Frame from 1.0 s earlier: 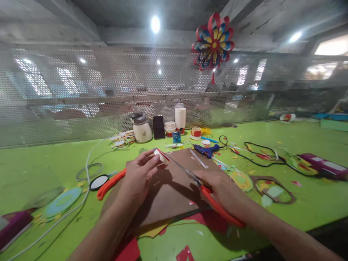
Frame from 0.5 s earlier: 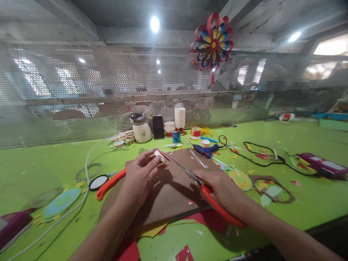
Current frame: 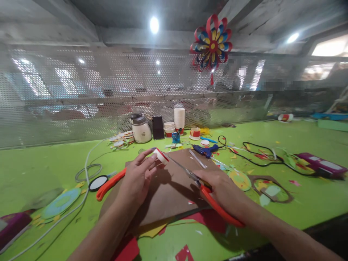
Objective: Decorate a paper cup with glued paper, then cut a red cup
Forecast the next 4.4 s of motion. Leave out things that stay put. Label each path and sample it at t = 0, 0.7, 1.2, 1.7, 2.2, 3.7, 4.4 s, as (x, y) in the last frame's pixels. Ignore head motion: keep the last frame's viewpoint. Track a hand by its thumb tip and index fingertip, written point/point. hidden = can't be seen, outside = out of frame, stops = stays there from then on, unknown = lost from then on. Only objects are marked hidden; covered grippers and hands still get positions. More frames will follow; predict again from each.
right hand: (201, 188)/(193, 187) (201, 186)/(189, 178) (201, 186)/(191, 180) (202, 185)/(190, 176) (203, 185)/(190, 175) (204, 183)/(191, 175) (202, 186)/(191, 178)

